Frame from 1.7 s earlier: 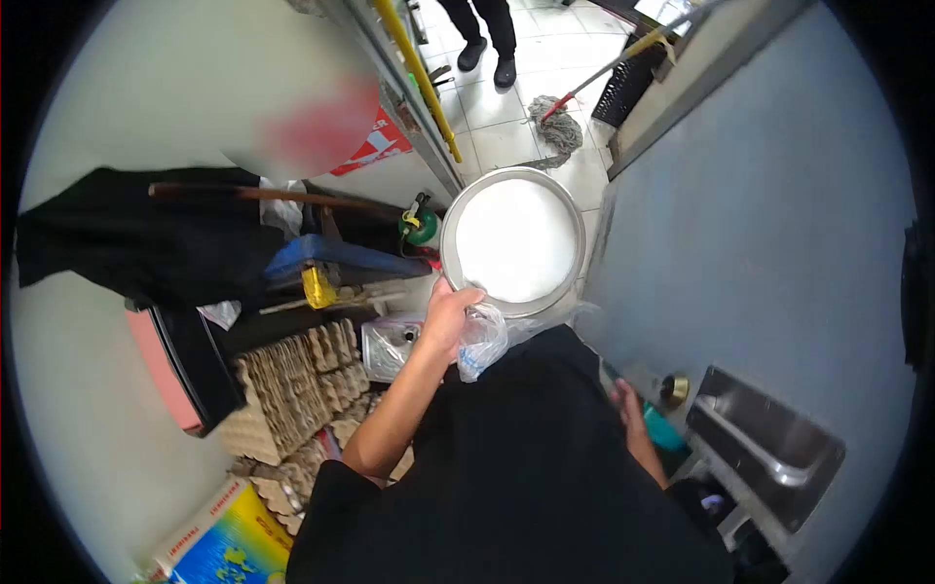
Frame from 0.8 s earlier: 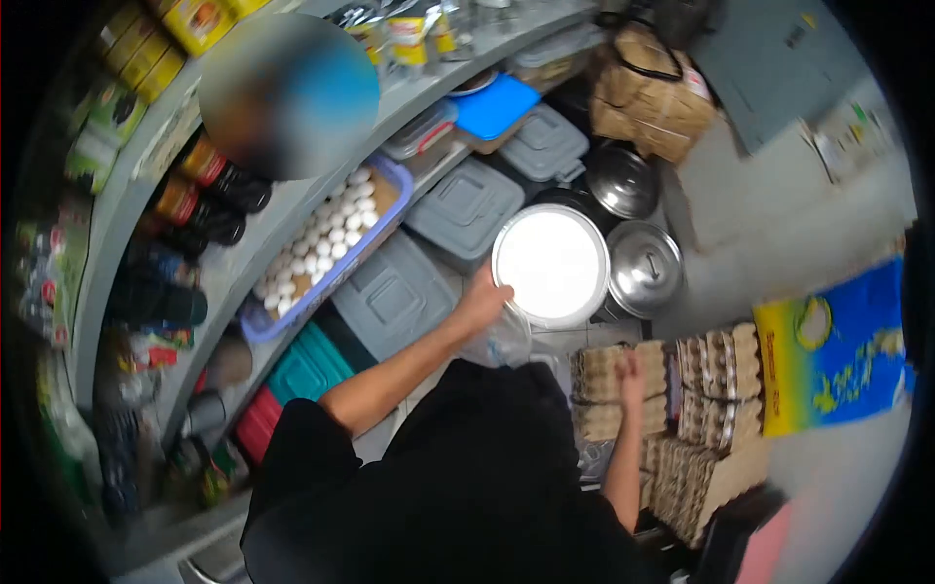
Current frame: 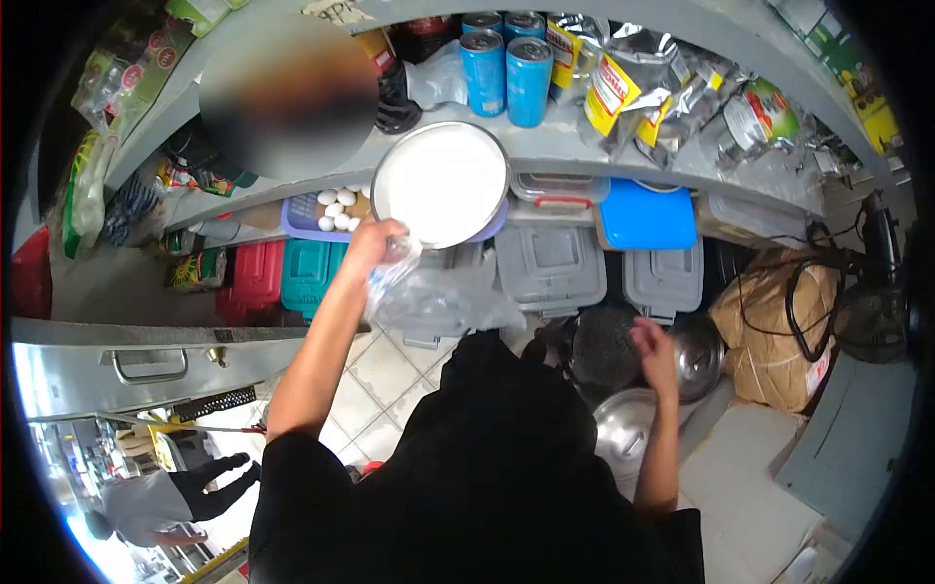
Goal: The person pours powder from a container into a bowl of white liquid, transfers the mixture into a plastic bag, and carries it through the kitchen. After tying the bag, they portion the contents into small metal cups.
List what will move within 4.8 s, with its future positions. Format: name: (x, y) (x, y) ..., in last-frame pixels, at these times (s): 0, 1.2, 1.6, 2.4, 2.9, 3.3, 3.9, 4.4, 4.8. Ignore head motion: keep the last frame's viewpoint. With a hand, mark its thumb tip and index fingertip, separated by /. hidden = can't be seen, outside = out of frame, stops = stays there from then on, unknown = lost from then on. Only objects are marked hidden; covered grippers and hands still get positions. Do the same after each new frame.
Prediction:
stainless steel mixing bowl: (440, 184) (191, 86) outside (215, 3) stops
clear plastic bag: (435, 296) (180, 258) (238, 97) (312, 134) hidden hidden hidden hidden hidden
left hand: (404, 218)/(407, 208) (116, 202)/(131, 170) (163, 45)/(167, 41) (128, 107)/(151, 78) unknown
right hand: (636, 331)/(637, 317) (662, 215)/(652, 177) unknown

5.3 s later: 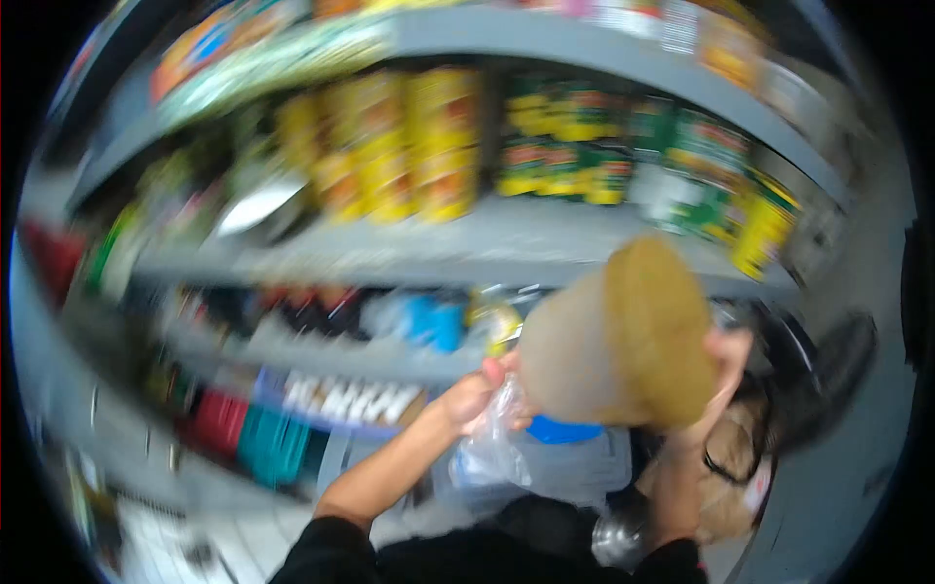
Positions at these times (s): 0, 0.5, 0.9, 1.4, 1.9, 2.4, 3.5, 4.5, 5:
clear plastic bag: (494, 445) outside outside (242, 563) (305, 548) (353, 514) (308, 420) (297, 452) (288, 447)
translucent jar of brown powder: (592, 347) (225, 571) (196, 583) (186, 513) (242, 506) (325, 459) (241, 165) (230, 167) (229, 164)
mustard-brown jar lid: (660, 330) (242, 543) (216, 556) (219, 506) (268, 497) (325, 405) (336, 208) stops
left hand: (471, 363)/(540, 353) (226, 563)/(248, 553) outside/(198, 575) (212, 537)/(219, 503) (258, 498)/(282, 467) (297, 430)/(338, 418) (327, 372)/(359, 378) (308, 444)/(331, 437) (303, 437)/(323, 431)
right hand: (666, 379)/(698, 346) (269, 575)/(239, 526) (208, 580)/(191, 536) (217, 537)/(199, 484) (280, 530)/(240, 494) (339, 451)/(285, 400) (241, 201)/(242, 164) (230, 182)/(230, 162) (226, 180)/(235, 173)

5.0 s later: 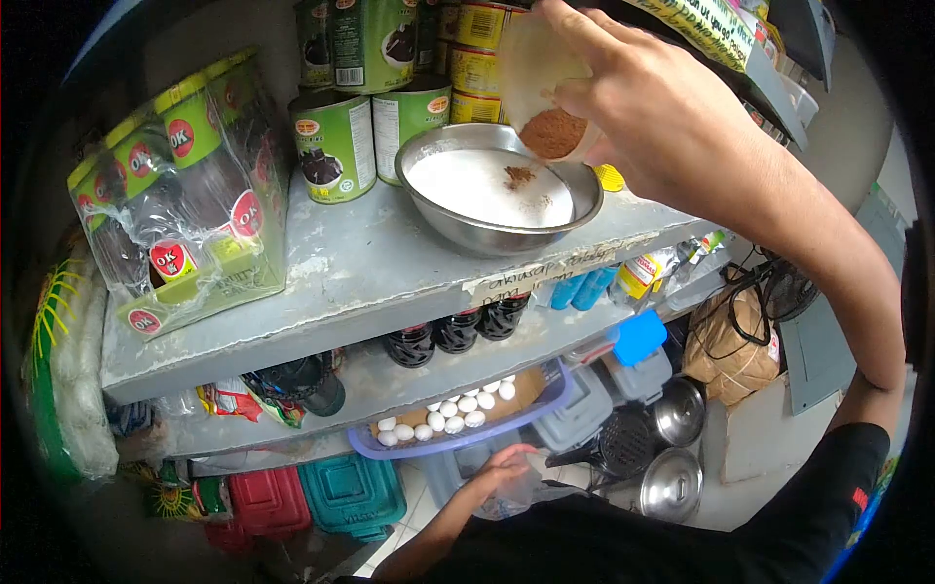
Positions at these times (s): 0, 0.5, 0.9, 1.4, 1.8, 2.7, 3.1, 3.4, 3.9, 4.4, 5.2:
clear plastic bag: (508, 489) (502, 490) (501, 489) (504, 494) (507, 502) (645, 461) (689, 425) (725, 425) (719, 477) (684, 511) (757, 436)
translucent jar of brown powder: (560, 85) (566, 79) (567, 76) (571, 75) (654, 105) (604, 383) (653, 360) (700, 370) (715, 427) (693, 459) (796, 328)
mustard-brown jar lid: (611, 178) (611, 178) (611, 178) (611, 178) (611, 178) (611, 178) (691, 194) (711, 336) (711, 367) (694, 397) (808, 290)
left hand: (529, 466)/(535, 445) (522, 466)/(527, 448) (522, 472)/(526, 450) (522, 478)/(525, 456) (524, 474)/(525, 449) (569, 406)/(600, 383) (626, 405)/(641, 370) (683, 403)/(687, 372) (717, 448)/(668, 428) (705, 470)/(643, 480) (767, 352)/(763, 334)
right hand: (615, 127)/(580, 111) (601, 123)/(579, 104) (606, 121)/(601, 97) (602, 113)/(605, 82) (671, 142)/(690, 103) (722, 242)/(719, 230) (720, 226)/(705, 181) (760, 378)/(745, 334) (760, 411)/(729, 368) (742, 442)/(696, 374) (825, 329)/(828, 300)

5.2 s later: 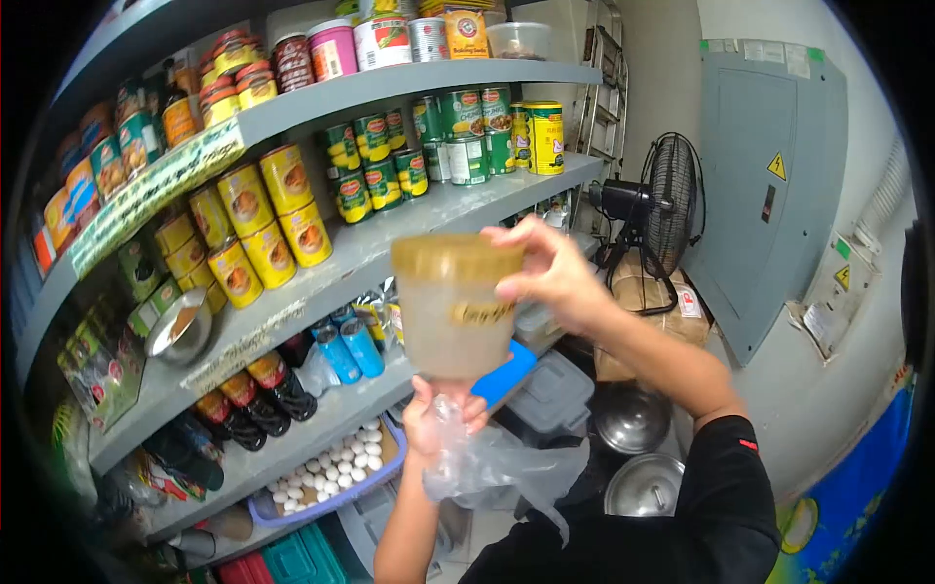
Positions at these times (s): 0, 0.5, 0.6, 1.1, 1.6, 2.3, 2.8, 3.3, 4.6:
stainless steel mixing bowl: (180, 327) (180, 327) (180, 327) (180, 327) (180, 327) (180, 327) (160, 349) (139, 375) hidden
clear plastic bag: (497, 467) (478, 429) (473, 438) (420, 492) (288, 518) (242, 549) (166, 364) (188, 469) hidden
translucent jar of brown powder: (457, 312) (592, 39) (578, 43) hidden hidden hidden hidden hidden hidden
left hand: (409, 365)/(460, 337) (469, 399)/(464, 386) (455, 429)/(440, 409) (389, 483)/(385, 479) (239, 506)/(225, 499) (185, 507)/(192, 511) (134, 336)/(140, 337) (94, 405)/(101, 402) unknown
right hand: (499, 287)/(500, 240) (594, 23)/(608, 17) (576, 29)/(591, 19) (560, 44)/(564, 39) (314, 484)/(265, 444) (235, 442)/(254, 443) (200, 288)/(205, 293) (143, 320)/(154, 327) unknown

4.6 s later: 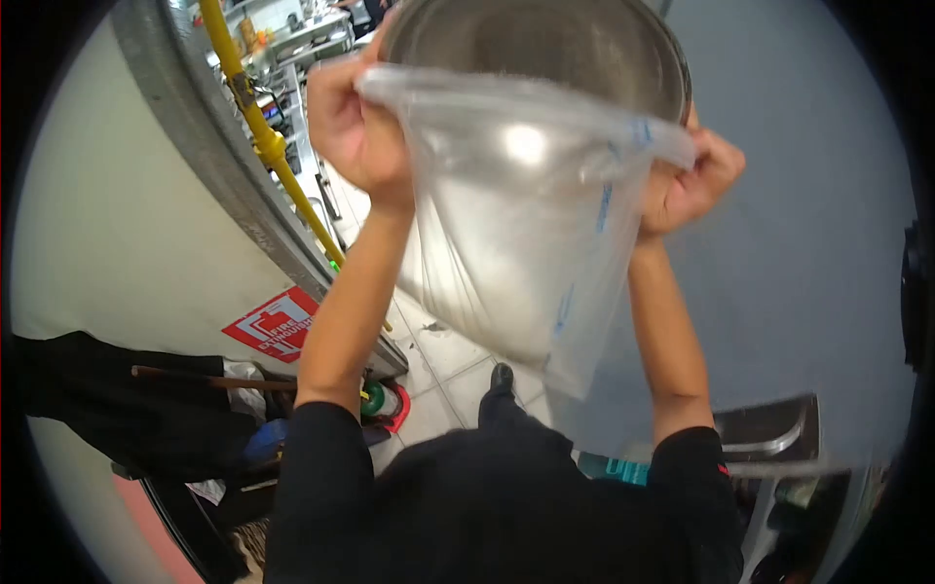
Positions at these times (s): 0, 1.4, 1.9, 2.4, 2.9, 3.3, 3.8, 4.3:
stainless steel mixing bowl: (533, 73) (399, 87) (390, 55) (409, 37) (425, 48) stops
clear plastic bag: (511, 234) (345, 61) (335, 39) (323, 23) (322, 15) (326, 13) (334, 14) outside
left hand: (375, 65)/(375, 62) (328, 54)/(331, 55) (322, 38)/(321, 39) (315, 26)/(315, 24) (315, 17)/(316, 16) (319, 12)/(322, 10) (324, 14)/(324, 13) outside
right hand: (657, 123)/(676, 137) (397, 65)/(397, 67) (387, 40)/(387, 44) (398, 26)/(400, 28) (380, 20)/(382, 20) (332, 12)/(329, 16) (350, 12)/(350, 14) outside

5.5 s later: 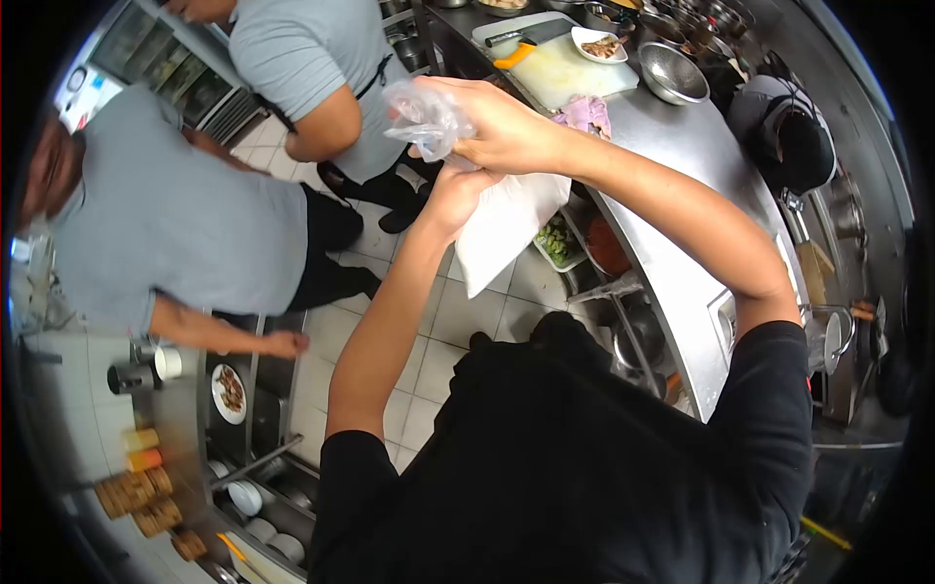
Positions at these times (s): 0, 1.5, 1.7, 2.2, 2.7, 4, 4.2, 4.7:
clear plastic bag: (497, 204) (678, 115) (677, 110) (670, 111) (684, 106) (679, 110) (678, 101) (681, 123)
left hand: (504, 160)/(507, 139) (669, 108)/(672, 107) (678, 109)/(679, 105) (667, 79)/(672, 89) (653, 64)/(678, 81) (669, 93)/(705, 96) (660, 81)/(686, 70) (687, 146)/(710, 108)
right hand: (450, 132)/(405, 104) (682, 143)/(681, 148) (692, 130)/(696, 136) (679, 134)/(691, 130) (738, 162)/(720, 134) (701, 135)/(705, 136) (729, 156)/(737, 158) (698, 121)/(701, 120)

